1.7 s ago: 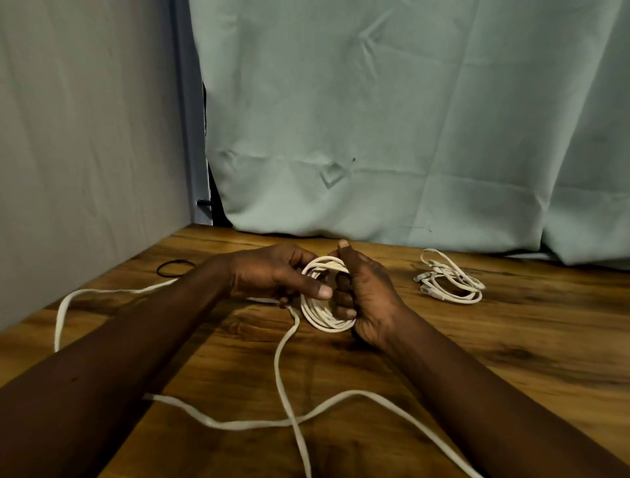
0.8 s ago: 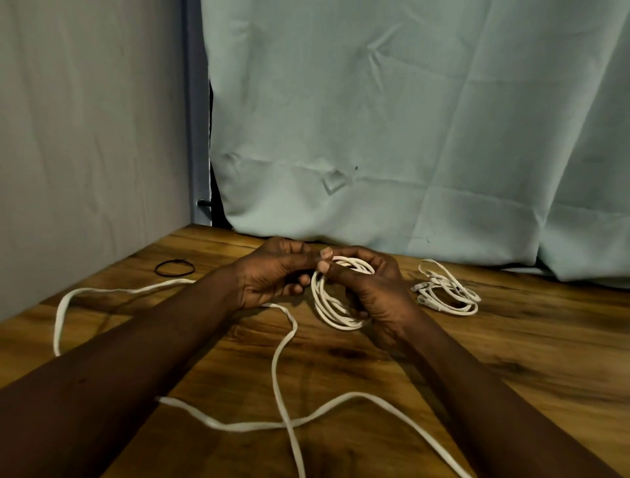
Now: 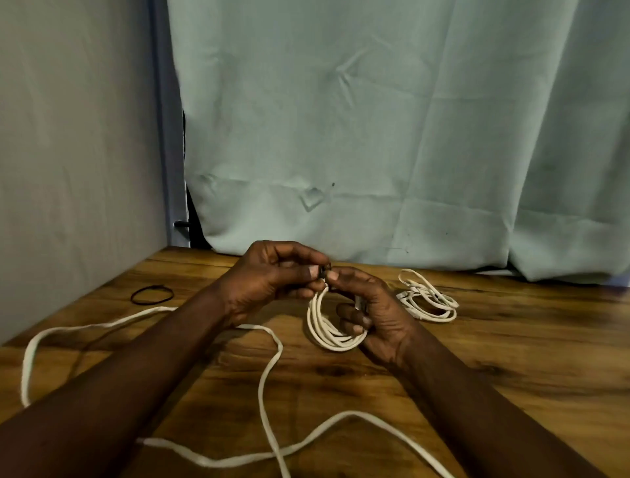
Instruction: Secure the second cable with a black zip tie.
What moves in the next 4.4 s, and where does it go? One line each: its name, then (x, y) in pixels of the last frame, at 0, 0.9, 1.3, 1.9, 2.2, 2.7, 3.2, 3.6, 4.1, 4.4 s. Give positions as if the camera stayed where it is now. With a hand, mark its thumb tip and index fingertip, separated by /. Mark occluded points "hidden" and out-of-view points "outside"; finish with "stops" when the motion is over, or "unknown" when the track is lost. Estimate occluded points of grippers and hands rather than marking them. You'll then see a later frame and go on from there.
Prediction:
coiled white cable: (333, 320) (326, 322) (327, 323) (326, 325) (325, 325) (324, 326) (320, 328) (316, 325) (307, 326) (307, 328)
black zip tie: (325, 275) (322, 282) (321, 284) (319, 286) (317, 288) (315, 290) (304, 293) (305, 280) (289, 279) (289, 280)
left hand: (317, 274)/(325, 263) (310, 271)/(317, 267) (311, 273)/(318, 269) (311, 276)/(313, 276) (309, 276)/(311, 276) (312, 277)/(314, 278) (303, 283)/(304, 283) (288, 253)/(292, 260) (267, 247)/(269, 251) (272, 236)/(273, 246)
right hand: (329, 278)/(324, 276) (321, 287)/(317, 283) (321, 285)/(311, 283) (319, 286)/(315, 287) (320, 285)/(314, 287) (315, 285)/(310, 287) (304, 291)/(306, 295) (311, 280)/(310, 289) (303, 282)/(293, 279) (297, 284)/(296, 288)

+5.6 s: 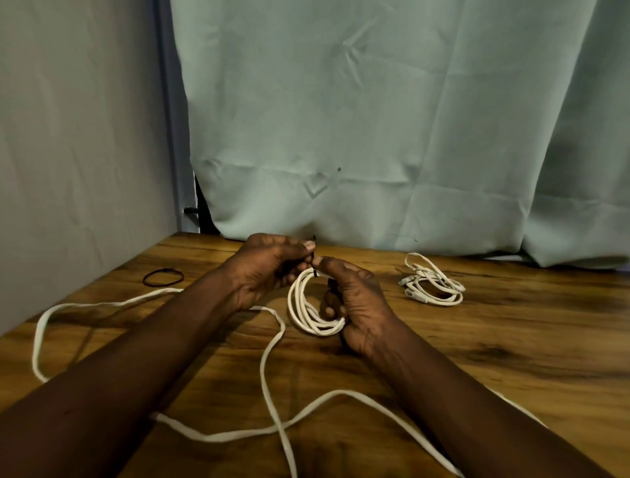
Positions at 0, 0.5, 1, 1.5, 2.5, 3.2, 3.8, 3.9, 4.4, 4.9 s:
coiled white cable: (313, 305) (307, 305) (309, 301) (320, 289) (326, 288) (325, 281) (331, 256) (332, 256) (346, 235) (347, 240)
black zip tie: (314, 261) (301, 252) (303, 261) (322, 256) (327, 256) (327, 260) (326, 252) (326, 253) (334, 252) (331, 258)
left hand: (315, 248)/(315, 249) (299, 243)/(302, 246) (300, 245)/(298, 235) (315, 283)/(323, 266) (319, 249)/(321, 233) (323, 250)/(327, 244) (321, 249)/(324, 247) (321, 250)/(323, 247) (329, 250)/(333, 245) (327, 253)/(327, 251)
right hand: (312, 263)/(313, 267) (306, 265)/(306, 270) (306, 277)/(307, 263) (324, 261)/(332, 250) (324, 265)/(330, 248) (333, 269)/(332, 247) (346, 261)/(341, 249) (346, 262)/(339, 248) (353, 253)/(350, 248) (347, 265)/(348, 248)

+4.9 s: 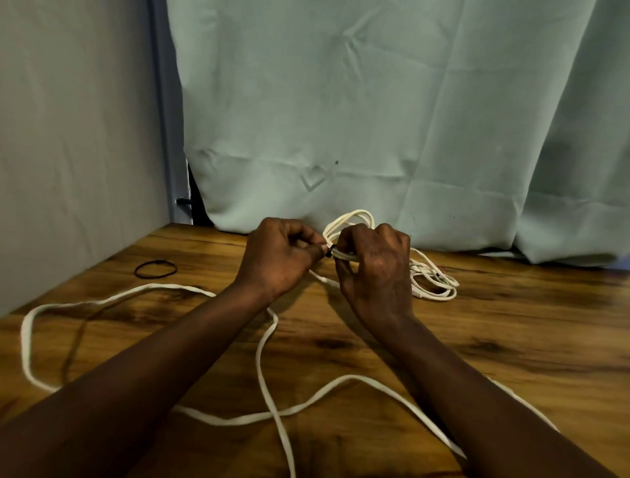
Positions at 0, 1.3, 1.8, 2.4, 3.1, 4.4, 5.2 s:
coiled white cable: (345, 234) (337, 259) (331, 264) (330, 266) (332, 273) stops
black zip tie: (329, 251) (321, 256) (317, 261) (315, 262) (317, 267) (311, 275) (313, 289)
left hand: (324, 246)/(325, 245) (313, 260)/(320, 245) (309, 264)/(322, 245) (306, 262)/(315, 246) (311, 264)/(318, 259) (300, 259)/(311, 260) (306, 281)/(316, 283)
right hand: (344, 259)/(346, 242) (329, 265)/(340, 238) (324, 269)/(331, 241) (325, 272)/(329, 250) (323, 280)/(331, 257) (310, 286)/(319, 278) (319, 295)/(320, 286)

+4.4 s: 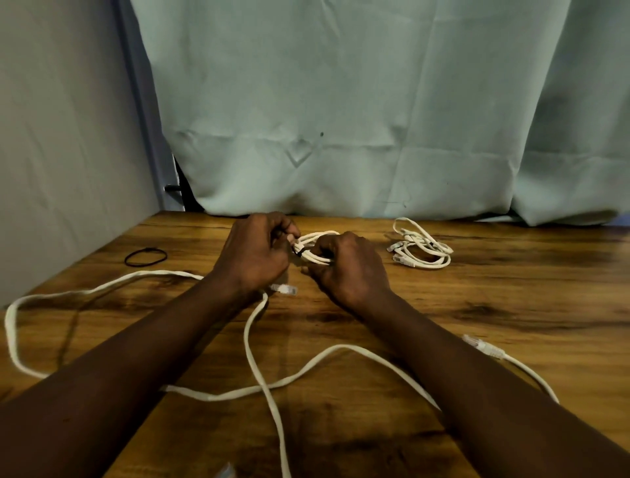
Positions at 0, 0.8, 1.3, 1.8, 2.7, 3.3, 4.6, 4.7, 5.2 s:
coiled white cable: (315, 248) (320, 248) (317, 247) (326, 242) (317, 244) (315, 225) (319, 212) (321, 212) (320, 207)
black zip tie: (300, 251) (303, 265) (302, 263) (309, 245) (298, 246) (294, 225) (298, 214) stops
left hand: (288, 236)/(299, 236) (296, 257)/(306, 259) (293, 256)/(301, 251) (302, 253)/(303, 245) (300, 257)/(283, 250) (295, 230)/(275, 232) (288, 224)/(265, 230) (291, 224)/(271, 230) (293, 222)/(271, 224)
right hand: (300, 263)/(309, 253) (310, 271)/(312, 262) (309, 267)/(319, 256) (313, 253)/(328, 244) (300, 258)/(313, 249) (300, 239)/(307, 233) (303, 241)/(308, 236) (305, 239)/(311, 235) (306, 233)/(312, 239)

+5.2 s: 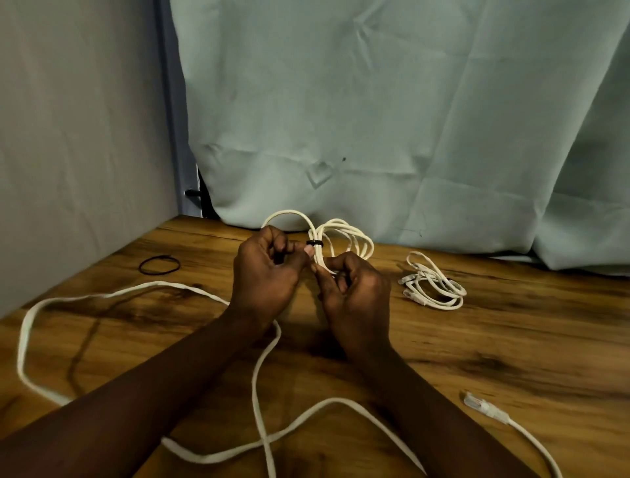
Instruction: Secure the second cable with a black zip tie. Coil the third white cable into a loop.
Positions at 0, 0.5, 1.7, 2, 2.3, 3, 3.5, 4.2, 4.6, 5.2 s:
coiled white cable: (335, 239) (326, 250) (372, 248) (359, 250) (340, 276) (332, 277) (337, 273) (348, 267) (369, 268) (370, 272)
black zip tie: (314, 242) (306, 248) (357, 250) (349, 250) (345, 249) (341, 250) (346, 247) (361, 244) (387, 260) hidden
left hand: (306, 252)/(285, 254) (295, 251)/(287, 267) (307, 252)/(303, 246) (314, 274)/(315, 257) (304, 248)/(294, 239) (296, 250)/(301, 257) (308, 261)/(319, 261) (316, 269)/(336, 279) (323, 259)/(320, 284) (326, 290)/(331, 291)
right hand: (318, 265)/(323, 271) (312, 271)/(314, 276) (366, 263)/(370, 262) (362, 255)/(367, 251) (363, 245)/(357, 252) (353, 256)/(341, 260) (356, 252)/(338, 261) (375, 251)/(359, 264) (397, 263)/(383, 275) (335, 265)/(342, 273)

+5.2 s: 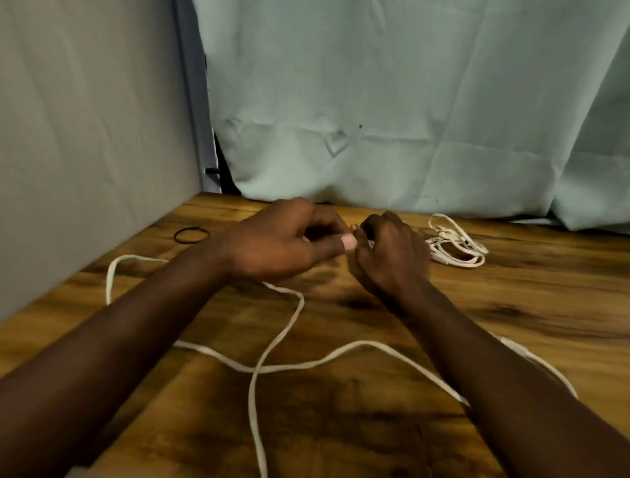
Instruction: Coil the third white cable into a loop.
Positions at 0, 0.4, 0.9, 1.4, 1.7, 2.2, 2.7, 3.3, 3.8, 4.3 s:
long flat white cable: (274, 369) (279, 292) (286, 190) (268, 212) (224, 271) (279, 225) (290, 212) (358, 236) (340, 201) (313, 223)
looped black zip tie: (192, 236) (192, 236) (192, 236) (192, 236) (192, 236) (192, 236) (192, 236) (192, 236) (230, 251) (275, 269)
left hand: (353, 240)/(356, 243) (373, 317)/(383, 314) (277, 189)/(284, 182) (270, 214)/(275, 209) (331, 258)/(319, 266) (309, 229)/(283, 225) (290, 192)/(261, 205) (347, 259)/(360, 225) (328, 240)/(316, 227) (312, 190)/(317, 219)
right hand: (357, 225)/(363, 234) (354, 219)/(359, 244) (381, 245)/(396, 284) (331, 187)/(332, 211) (317, 117)/(313, 163) (303, 198)/(295, 246) (303, 212)/(329, 240) (451, 167)/(439, 188) (320, 203)/(313, 227) (335, 188)/(357, 224)

